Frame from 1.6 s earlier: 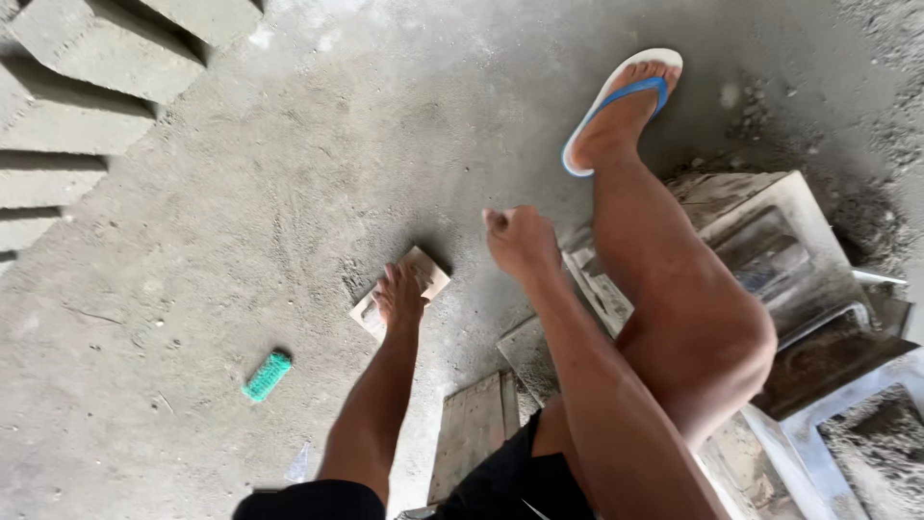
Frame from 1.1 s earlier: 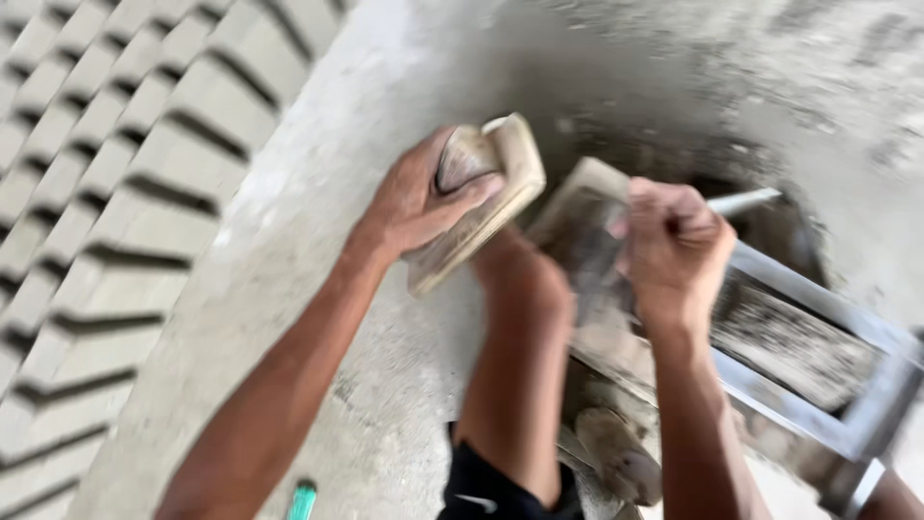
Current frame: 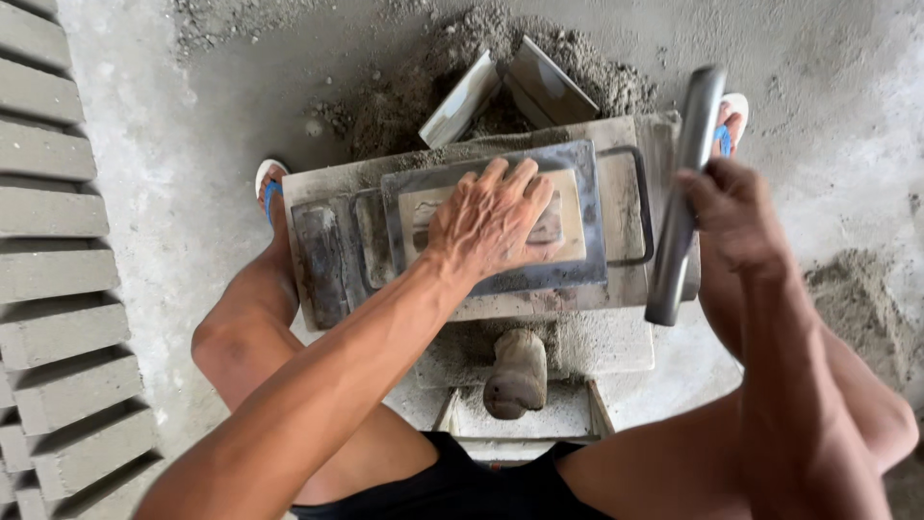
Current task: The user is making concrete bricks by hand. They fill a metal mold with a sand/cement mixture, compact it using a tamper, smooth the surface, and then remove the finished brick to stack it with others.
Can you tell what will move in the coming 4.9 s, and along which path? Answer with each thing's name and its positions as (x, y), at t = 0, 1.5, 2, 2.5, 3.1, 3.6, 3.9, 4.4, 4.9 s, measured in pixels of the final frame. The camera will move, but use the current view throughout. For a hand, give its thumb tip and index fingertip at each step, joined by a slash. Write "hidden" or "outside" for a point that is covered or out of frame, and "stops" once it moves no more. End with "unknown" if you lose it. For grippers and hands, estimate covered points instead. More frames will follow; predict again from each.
wooden tamper block with handle: (494, 224) (467, 245) (465, 226) (478, 249) (157, 327) (224, 361) (266, 422) hidden hidden
steel pipe: (686, 195) (532, 293) (594, 304) (615, 246) stops
left hand: (559, 256)/(533, 195) (449, 289)/(430, 213) (462, 287)/(438, 200) (514, 280)/(492, 216) (267, 295)/(211, 253) (299, 340)/(268, 319) (253, 332)/(232, 319) (483, 257)/(487, 209) (633, 253)/(602, 193)
right hand: (680, 185)/(680, 197) (502, 259)/(502, 289) (580, 284)/(562, 326) (652, 260)/(662, 268) (253, 278)/(208, 248) (237, 345)/(234, 311) (134, 373)/(112, 351) (509, 249)/(535, 203) (788, 239)/(824, 201)

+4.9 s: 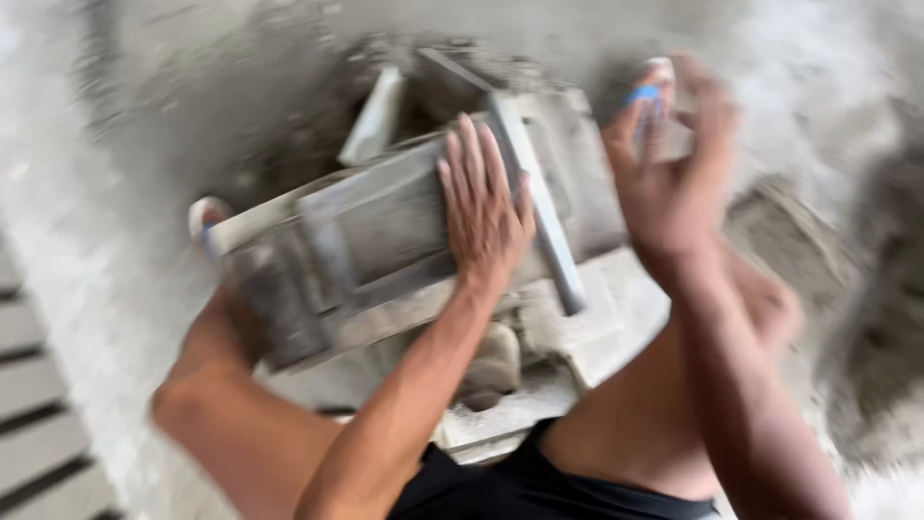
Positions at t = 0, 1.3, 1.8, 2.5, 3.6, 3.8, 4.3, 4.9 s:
flat rectangular steel trowel: hidden outside (890, 246) outside (795, 249) (919, 300) (835, 210) (905, 266)
left hand: (529, 186)/(483, 140) outside outside/(889, 151) (825, 110)/(794, 118) (818, 192)/(798, 187) (879, 208)/(844, 211) (804, 125)/(784, 135) (890, 211)/(857, 210)
right hand: (639, 123)/(653, 81) outside (890, 259)/(893, 241) (921, 153)/outside (805, 263)/(794, 253) (894, 306)/(889, 296) (824, 228)/(818, 210) (866, 294)/(868, 293)

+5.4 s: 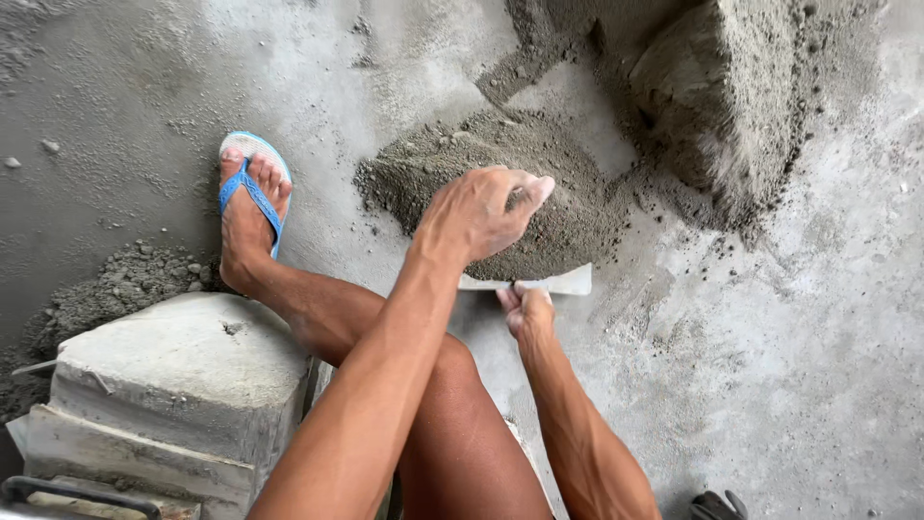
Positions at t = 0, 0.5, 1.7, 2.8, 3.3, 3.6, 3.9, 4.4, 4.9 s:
flat rectangular steel trowel: (523, 282) (561, 253) outside outside outside outside outside outside hidden
left hand: (545, 196)/(536, 202) (357, 245)/(384, 227) outside outside outside outside outside outside (264, 373)/(297, 274)
right hand: (517, 296)/(526, 297) (561, 266)/(579, 263) outside outside outside outside outside outside (503, 297)/(422, 278)

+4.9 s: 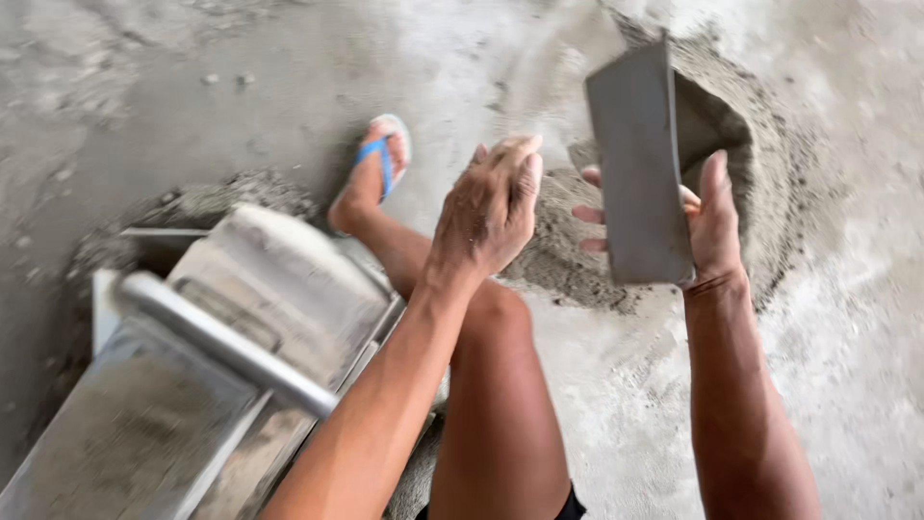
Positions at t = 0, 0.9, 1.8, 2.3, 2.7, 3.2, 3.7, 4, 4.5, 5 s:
steel pipe: (231, 347) (231, 347) (231, 347) (213, 355) (214, 367) (23, 500) outside outside (134, 471) (110, 493)
flat rectangular steel trowel: (640, 166) hidden hidden hidden (529, 336) stops
dark metal press plate with handle: outside outside outside (90, 453) (109, 453) (103, 463) (81, 491) (90, 478) (104, 474) (100, 473)
left hand: (539, 168)/(541, 143) (153, 386)/(151, 348) outside (137, 459)/(90, 438) (145, 453)/(101, 432) (152, 463)/(88, 435) outside/(32, 505) outside/(37, 505) outside/(43, 503) outside/(24, 507)
right hand: (679, 162)/(605, 169) (245, 319)/(262, 329) (215, 357)/(243, 335) (215, 351)/(245, 342) (203, 354)/(229, 332) outside/(6, 458) outside outside (80, 512)/(148, 474) (36, 507)/(106, 502)

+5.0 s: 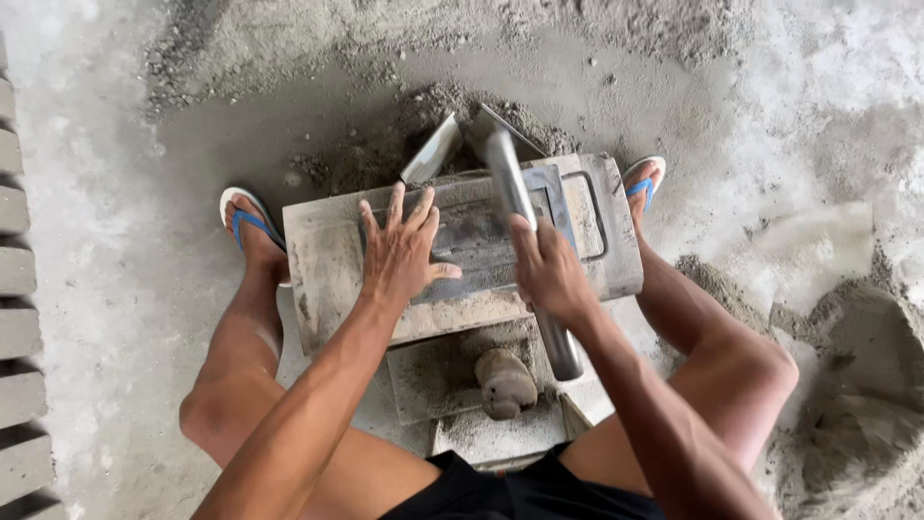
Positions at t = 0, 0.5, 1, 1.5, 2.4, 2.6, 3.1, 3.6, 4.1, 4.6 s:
steel pipe: (533, 254) (513, 238) (500, 283) (597, 261) (594, 221) stops
rectangular metal brick mold with handles: (474, 235) (474, 235) (474, 235) (474, 235) (484, 267) (509, 354) (503, 365) stops
dark metal press plate with handle: (474, 235) (460, 235) (458, 244) (477, 235) (482, 269) (508, 358) (530, 428) (521, 408) (526, 406) (419, 315)
left hand: (463, 280)/(433, 216) (452, 283)/(428, 223) (445, 285)/(420, 225) (386, 213)/(363, 202) (384, 210)/(371, 222) (411, 281)/(404, 300) (411, 366)/(420, 382) (420, 354)/(426, 370) (555, 435)/(539, 398) (461, 336)/(419, 310)
right hand: (519, 227)/(516, 256) (501, 246)/(507, 263) (482, 250)/(487, 284) (591, 240)/(578, 267) (591, 237)/(582, 243) (622, 326)/(613, 329) (597, 331)/(582, 344) (613, 342)/(600, 331) (605, 430)/(607, 389) (471, 325)/(461, 278)

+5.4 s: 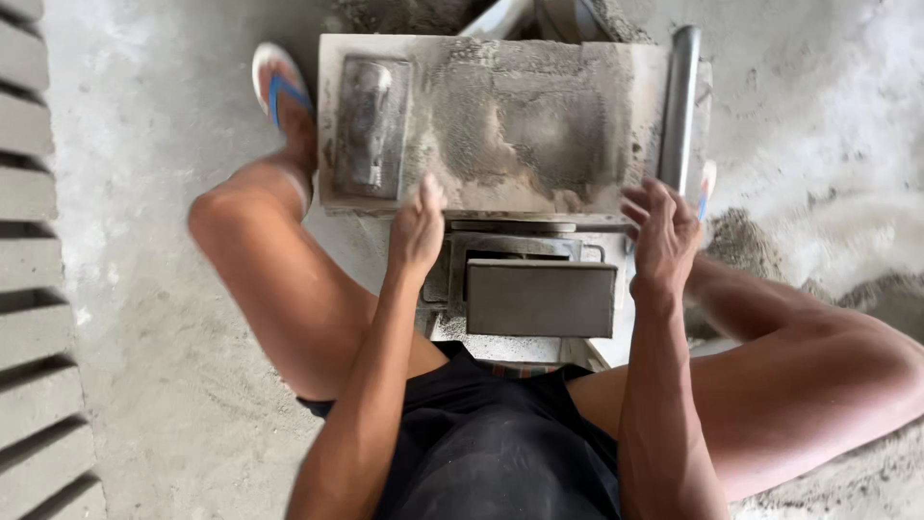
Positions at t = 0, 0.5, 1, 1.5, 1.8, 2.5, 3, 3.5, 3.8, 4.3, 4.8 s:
fresh gray concrete brick: (540, 299) (539, 293) (471, 88) hidden hidden hidden hidden outside outside outside outside
left hand: (430, 186)/(444, 205) (466, 233)/(487, 257) (200, 162)/(297, 136) unknown
right hand: (656, 197)/(642, 187) (614, 272)/(595, 279) outside unknown

